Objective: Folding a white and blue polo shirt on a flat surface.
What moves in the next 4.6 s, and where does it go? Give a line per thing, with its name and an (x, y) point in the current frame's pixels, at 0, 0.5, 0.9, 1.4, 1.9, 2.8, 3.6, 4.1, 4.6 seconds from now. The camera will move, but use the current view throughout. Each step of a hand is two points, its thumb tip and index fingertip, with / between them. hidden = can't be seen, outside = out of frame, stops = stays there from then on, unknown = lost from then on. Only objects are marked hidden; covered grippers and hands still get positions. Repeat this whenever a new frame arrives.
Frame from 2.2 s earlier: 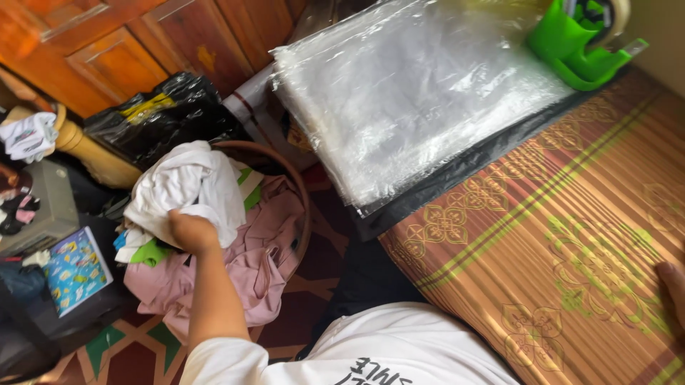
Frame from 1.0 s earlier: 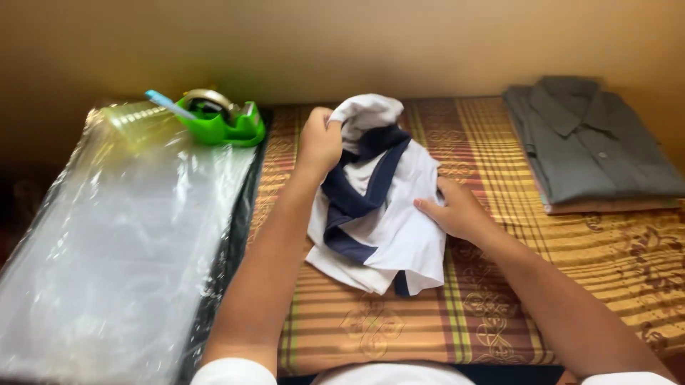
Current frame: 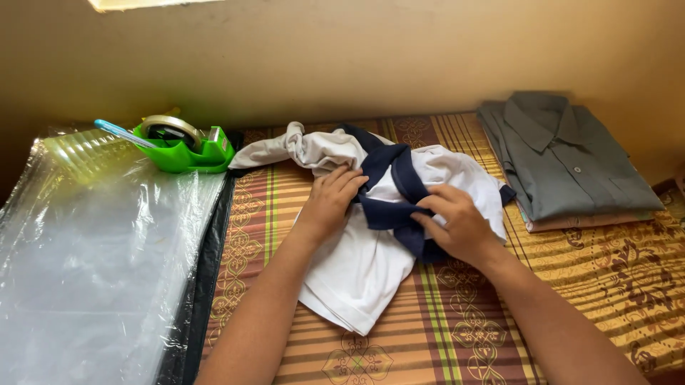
white and navy polo shirt: (385, 214) (397, 214) (386, 219) (330, 221) (350, 284) (381, 247) (363, 244) (371, 244) (342, 242)
left hand: (352, 197)/(365, 179) (410, 267)/(405, 167) (358, 237)/(354, 229) (210, 180)/(218, 141) (294, 242)/(258, 222) (319, 258)/(264, 196) (241, 206)/(198, 184) (261, 187)/(263, 184) (193, 156)/(200, 163)
right hand: (414, 215)/(414, 208) (395, 254)/(382, 230) (428, 290)/(421, 211) (490, 337)/(451, 325) (375, 252)/(389, 226) (475, 230)/(472, 178) (501, 200)/(498, 182) (454, 206)/(446, 206) (446, 207)/(453, 211)

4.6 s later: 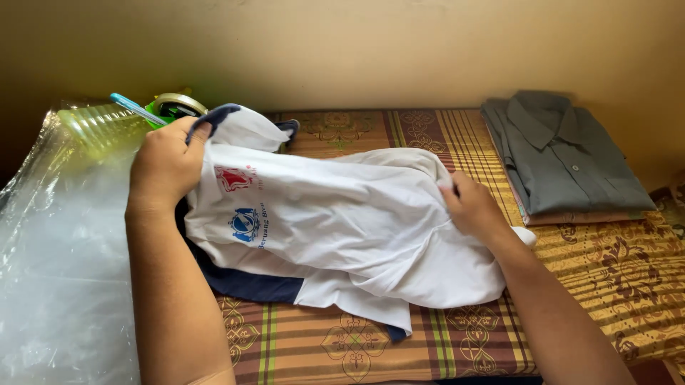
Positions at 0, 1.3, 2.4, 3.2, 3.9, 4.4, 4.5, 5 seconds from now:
white and navy polo shirt: (342, 219) (367, 269) (361, 211) (357, 254) (343, 254) (344, 250) (342, 250) (341, 245)
left hand: (206, 124)/(211, 132) (81, 181)/(98, 194) (220, 285)/(220, 291) (152, 343)/(100, 338) (294, 193)/(273, 170) (303, 184)/(304, 178) (306, 180)/(306, 174) (294, 176)/(273, 157)

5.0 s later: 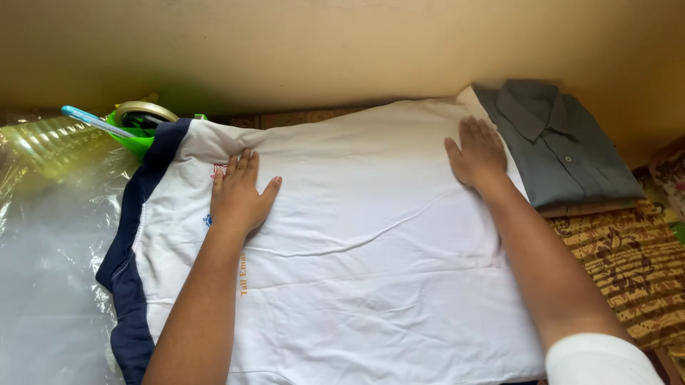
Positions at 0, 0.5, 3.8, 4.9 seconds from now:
white and navy polo shirt: (332, 246) (332, 250) (350, 209) (335, 209)
left hand: (280, 177)/(256, 156) (276, 180)/(254, 160) (121, 272)/(139, 263) (284, 311)/(261, 285)
right hand: (441, 140)/(457, 124) (428, 193)/(437, 163) (531, 194)/(523, 196) (519, 220)/(518, 222)

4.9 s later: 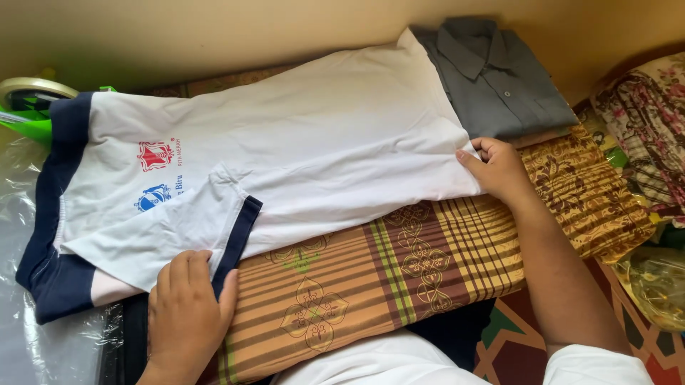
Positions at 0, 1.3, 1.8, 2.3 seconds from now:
white and navy polo shirt: (278, 171) (299, 169) (295, 167) (293, 179)
left hand: (234, 278)/(205, 256) (64, 234)/(54, 243) (37, 209)/(25, 226) (13, 295)/(18, 280)
right hand: (458, 155)/(459, 157) (455, 131)/(462, 134) unknown

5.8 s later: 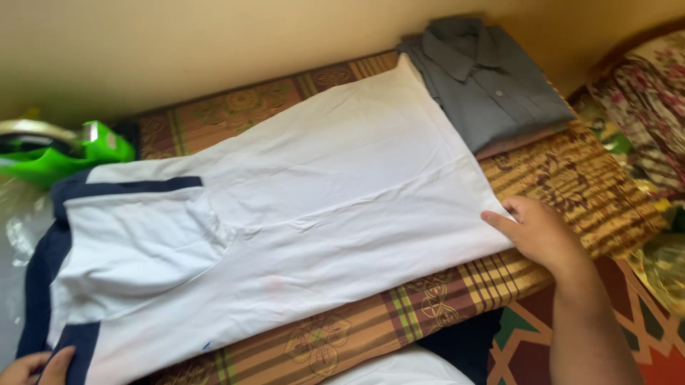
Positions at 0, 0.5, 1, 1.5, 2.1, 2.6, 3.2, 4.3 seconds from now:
white and navy polo shirt: (284, 214) (285, 227) (313, 219) (322, 210) (318, 216) (301, 224) (304, 216) (286, 236)
left hand: (69, 351)/(60, 360) (53, 370)/outside (96, 300)/(76, 317) (117, 228)/(82, 246) (79, 217)/(65, 222) (30, 370)/(36, 382) (81, 219)/(71, 221) (47, 337)/(76, 319)
right hand: (483, 213)/(505, 231) (455, 183)/(481, 181) (467, 160)/(476, 160) (464, 160)/(473, 158) (465, 167)/(473, 163) (456, 167)/(470, 152) (180, 199)/(179, 180) (212, 261)/(204, 251)

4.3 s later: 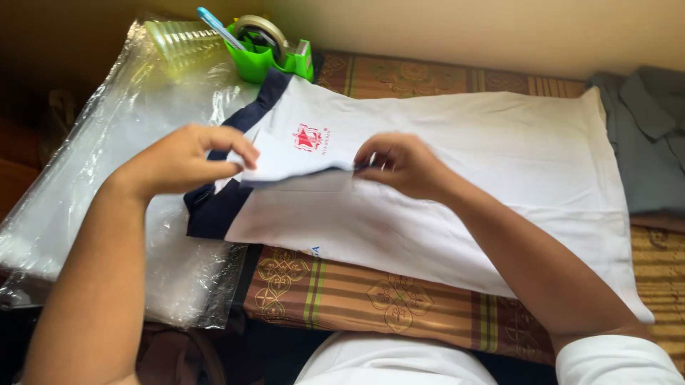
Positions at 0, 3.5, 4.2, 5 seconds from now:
left hand: (236, 166)/(255, 165) (188, 226)/(195, 211) (199, 240)/(199, 243) (206, 243)/(194, 244)
right hand: (358, 180)/(357, 168) (674, 311)/(670, 357) (616, 283)/(624, 262) unknown

